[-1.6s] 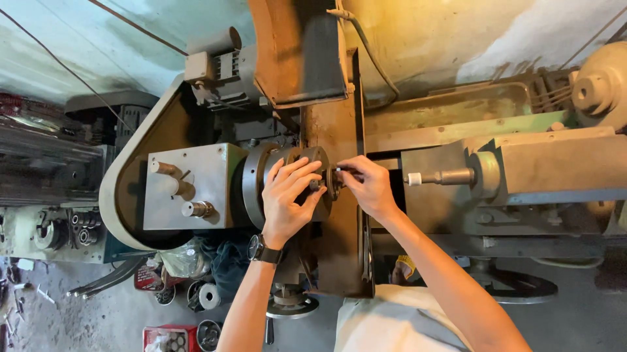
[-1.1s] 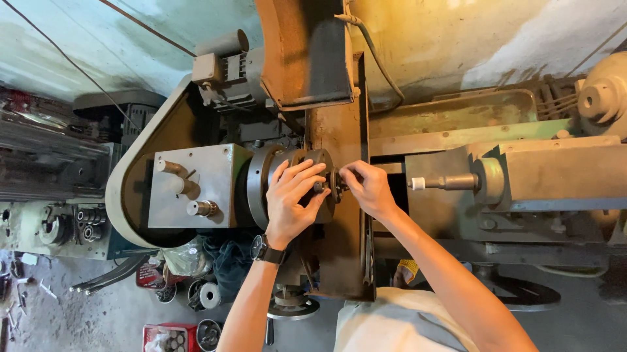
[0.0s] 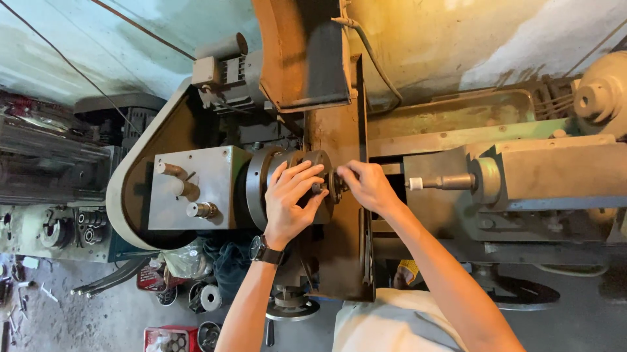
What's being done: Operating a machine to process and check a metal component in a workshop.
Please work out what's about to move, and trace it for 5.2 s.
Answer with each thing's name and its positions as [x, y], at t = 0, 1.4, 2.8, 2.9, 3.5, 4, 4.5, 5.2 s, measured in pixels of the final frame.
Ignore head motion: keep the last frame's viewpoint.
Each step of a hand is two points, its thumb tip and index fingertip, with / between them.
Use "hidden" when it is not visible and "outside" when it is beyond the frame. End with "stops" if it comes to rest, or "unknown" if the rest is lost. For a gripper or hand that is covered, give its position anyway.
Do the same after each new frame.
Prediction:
round metal chuck: [291, 188] [290, 188] [323, 173] [324, 172] [327, 170] [325, 174] [313, 178] [312, 177]
left hand: [329, 189]/[322, 182] [329, 189]/[322, 182] [318, 199]/[318, 185] [320, 198]/[320, 184] [323, 191]/[326, 181] [332, 170]/[327, 142] [347, 182]/[346, 163] [342, 166]/[345, 164]
right hand: [343, 169]/[345, 178] [342, 175]/[345, 172] [339, 212]/[349, 163] [340, 209]/[348, 161] [346, 205]/[349, 162] [344, 208]/[345, 164] [338, 210]/[346, 170] [336, 210]/[343, 168]

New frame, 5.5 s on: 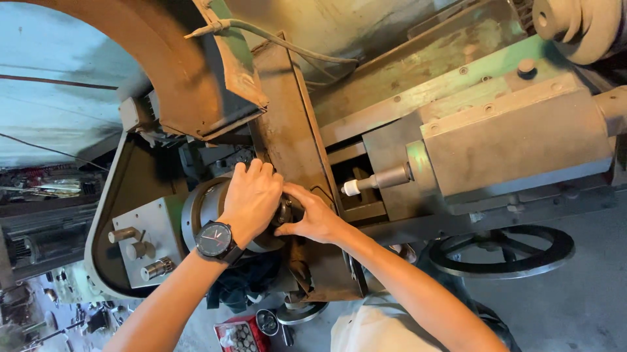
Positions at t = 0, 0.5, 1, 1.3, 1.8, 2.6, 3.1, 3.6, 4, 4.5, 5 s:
left hand: [272, 187]/[270, 186] [288, 218]/[281, 206] [289, 212]/[284, 206] [280, 207]/[276, 204] [282, 209]/[278, 200] [280, 208]/[276, 205] [285, 211]/[281, 207] [284, 206]/[281, 214] [280, 205]/[274, 190] stops
right hand: [276, 236]/[275, 185] [282, 228]/[274, 183] [285, 216]/[278, 183] [286, 223]/[278, 181] [291, 222]/[278, 181] [286, 222]/[277, 180] [286, 220]/[276, 180] [282, 221]/[275, 178] [280, 224]/[276, 183] [296, 205]/[289, 189] [288, 198]/[297, 197]

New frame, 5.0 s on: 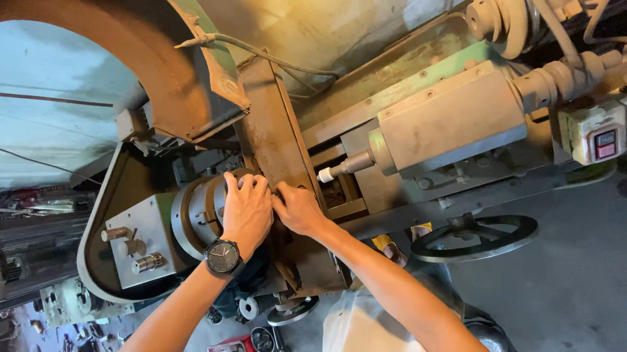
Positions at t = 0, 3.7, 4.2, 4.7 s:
round metal chuck: [221, 215] [216, 210] [211, 236] [215, 230]
left hand: [264, 201]/[257, 190] [269, 188]/[265, 181] [207, 202]/[176, 185] [183, 202]/[167, 194]
right hand: [271, 197]/[280, 197] [551, 328]/[569, 322] outside/[451, 325] outside/[348, 334]

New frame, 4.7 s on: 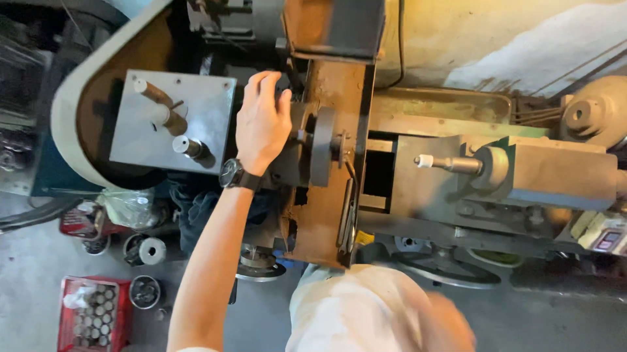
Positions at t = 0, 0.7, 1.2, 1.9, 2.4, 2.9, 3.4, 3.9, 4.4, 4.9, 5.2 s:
round metal chuck: [304, 145] [304, 155] [299, 145] [291, 129] [308, 126] [308, 131] [296, 123] [301, 132] [297, 125] stops
small silver wrench: [351, 231] hidden hidden hidden [363, 157] [348, 146] [350, 143] [347, 144] stops
left hand: [287, 95]/[278, 75] [285, 101]/[279, 98] unknown
right hand: [400, 320]/[409, 301] [341, 221]/[350, 214] unknown

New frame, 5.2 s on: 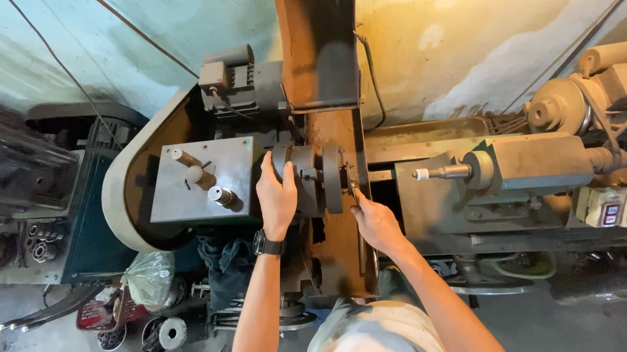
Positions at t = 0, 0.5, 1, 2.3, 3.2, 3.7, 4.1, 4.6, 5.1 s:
round metal chuck: [309, 180] [308, 177] [310, 178] [288, 184] [315, 177] [303, 180] [307, 177] [308, 179] [294, 178]
dark metal rod: [361, 252] [361, 252] [361, 252] [415, 234] [437, 177] [341, 106] [335, 106] [382, 81] [428, 91]
small silver wrench: [354, 190] [355, 185] [357, 205] [353, 255] stops
left hand: [288, 165]/[268, 153] [289, 178]/[267, 162] [289, 179]/[268, 164] [297, 241]/[275, 232] [288, 177]/[269, 163] [281, 141]/[265, 139] [284, 135]/[267, 139] [288, 137]/[268, 143] [302, 241]/[288, 229]
right hand: [355, 210]/[355, 188] [358, 207]/[358, 193] [358, 220]/[361, 209] [401, 264]/[396, 261] [409, 190]/[407, 204] [332, 126]/[349, 140] [328, 126]/[344, 138] [367, 86]/[373, 110] [406, 101]/[404, 117]

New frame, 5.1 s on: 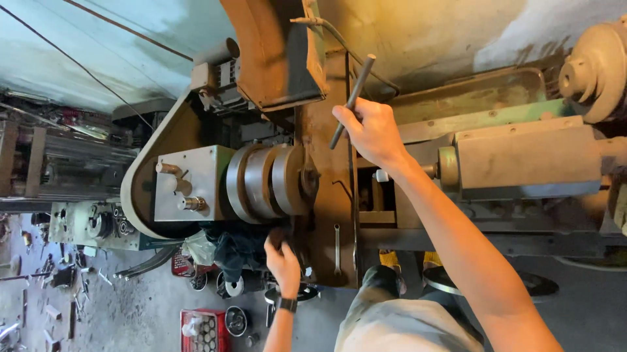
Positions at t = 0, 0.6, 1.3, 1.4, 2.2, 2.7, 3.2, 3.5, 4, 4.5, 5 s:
dark metal rod: [352, 102] [331, 117] [383, 158] [390, 188] [366, 231] [329, 122] [313, 106] [336, 96] [356, 121] [369, 121] [377, 143]
left hand: [278, 242]/[266, 230] [251, 145]/[243, 147] [266, 240]/[252, 227] [244, 213]/[228, 201] [259, 221]/[241, 216] [250, 148]/[243, 150] [249, 147]/[241, 152] [251, 148]/[240, 154] [263, 228]/[253, 220] [238, 182]/[224, 172] [240, 189]/[225, 185]
right hand: [339, 110]/[343, 127] [322, 116]/[329, 136] [372, 160]/[368, 168] [375, 190]/[371, 194] [358, 234]/[355, 238] [317, 125]/[336, 146] [297, 114]/[317, 131] [319, 98]/[331, 120] [345, 124]/[349, 135] [358, 129]/[357, 135] [364, 145]/[364, 157]

